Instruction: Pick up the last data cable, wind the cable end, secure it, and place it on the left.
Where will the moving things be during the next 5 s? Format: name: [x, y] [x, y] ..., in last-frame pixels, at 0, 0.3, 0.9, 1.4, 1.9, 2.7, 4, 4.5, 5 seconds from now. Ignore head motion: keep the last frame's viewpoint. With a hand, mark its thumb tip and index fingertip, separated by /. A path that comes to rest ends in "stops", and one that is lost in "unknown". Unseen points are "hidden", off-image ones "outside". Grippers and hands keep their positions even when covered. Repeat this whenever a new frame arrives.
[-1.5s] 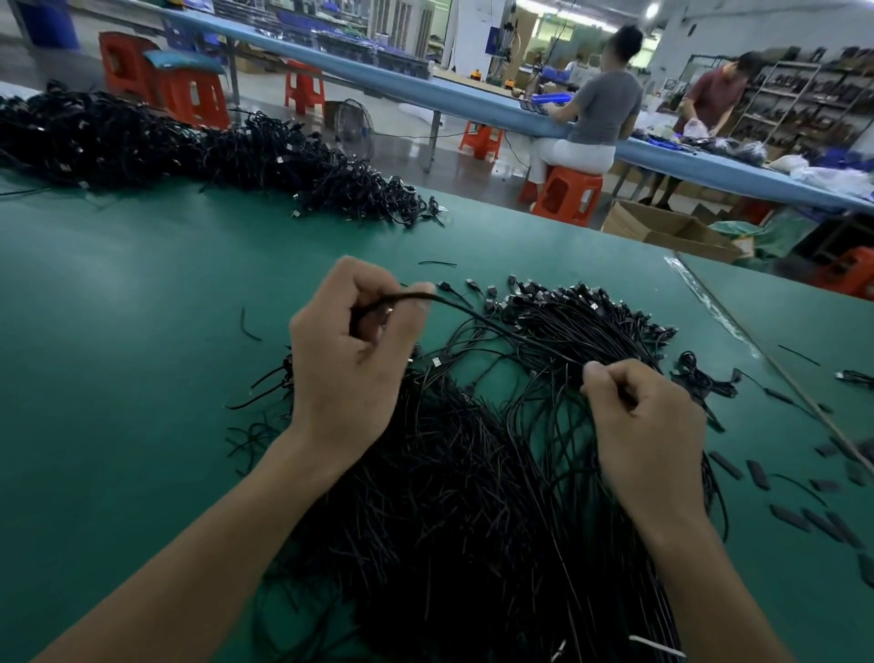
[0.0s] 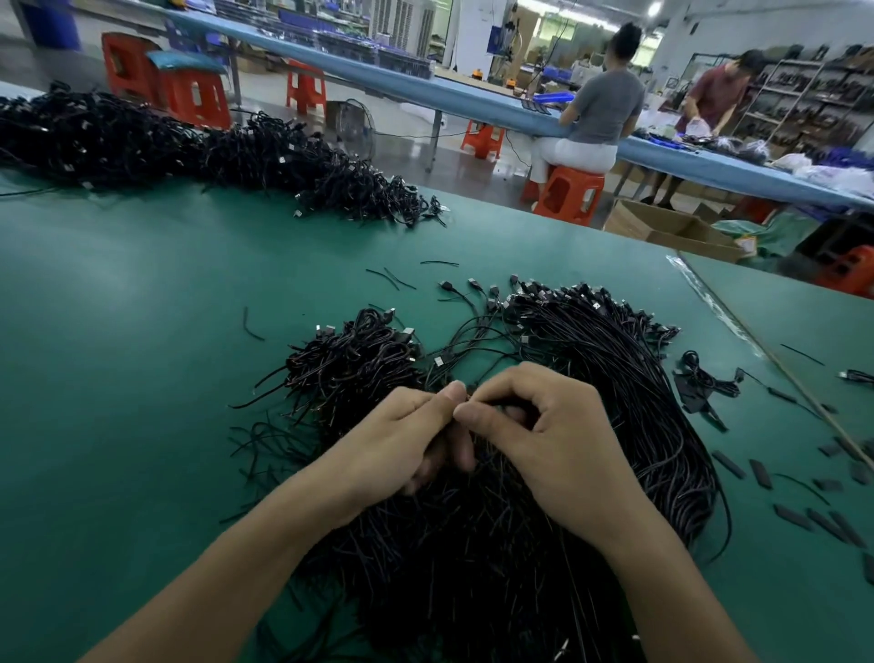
black USB data cable: [462, 417] [391, 424] [426, 432] [434, 415] [417, 466] [427, 465] [459, 412] [436, 393] [412, 497]
left hand: [464, 379]/[464, 467] [412, 316]/[432, 365] [463, 374]/[439, 459] [452, 367]/[473, 396] [462, 377]/[414, 451] [453, 387]/[438, 466] [462, 376]/[482, 398] [407, 347]/[482, 338] [445, 417]/[435, 455]
right hand: [458, 407]/[466, 419] [451, 407]/[438, 436] [482, 374]/[478, 395] [439, 449]/[444, 475] [466, 404]/[450, 395] [454, 416]/[444, 401] [486, 371]/[488, 362] [448, 395]/[441, 390] [442, 433]/[433, 440]

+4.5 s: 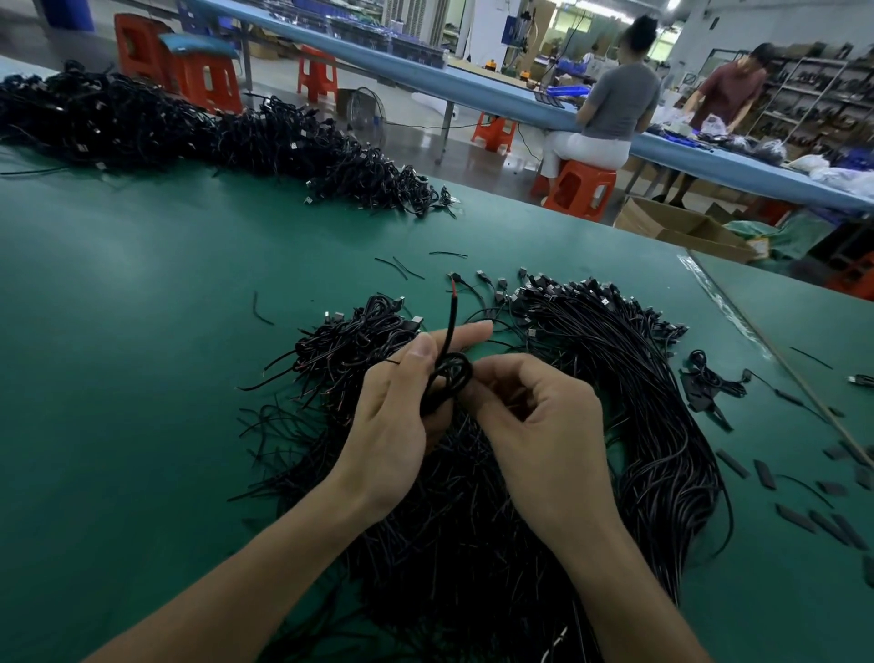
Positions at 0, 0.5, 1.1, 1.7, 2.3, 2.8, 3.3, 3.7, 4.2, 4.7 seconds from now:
black USB data cable: [447, 379] [419, 480] [443, 475] [439, 472] [454, 413] [463, 382] [478, 377] [456, 390] [463, 386] [457, 390]
left hand: [419, 332]/[494, 326] [453, 405]/[443, 441] [469, 539]/[479, 510] [467, 508]/[458, 502] [470, 410]/[477, 408] [438, 372]/[471, 351] [479, 416]/[453, 394] [421, 354]/[462, 358] [451, 400]/[439, 400] [469, 418]/[473, 363]
right hand: [458, 381]/[452, 375] [451, 419]/[442, 425] [435, 449]/[433, 438] [432, 442]/[437, 446] [477, 402]/[476, 408] [463, 395]/[490, 399] [483, 377]/[508, 389] [451, 417]/[481, 426] [466, 399]/[507, 418] [449, 424]/[495, 440]

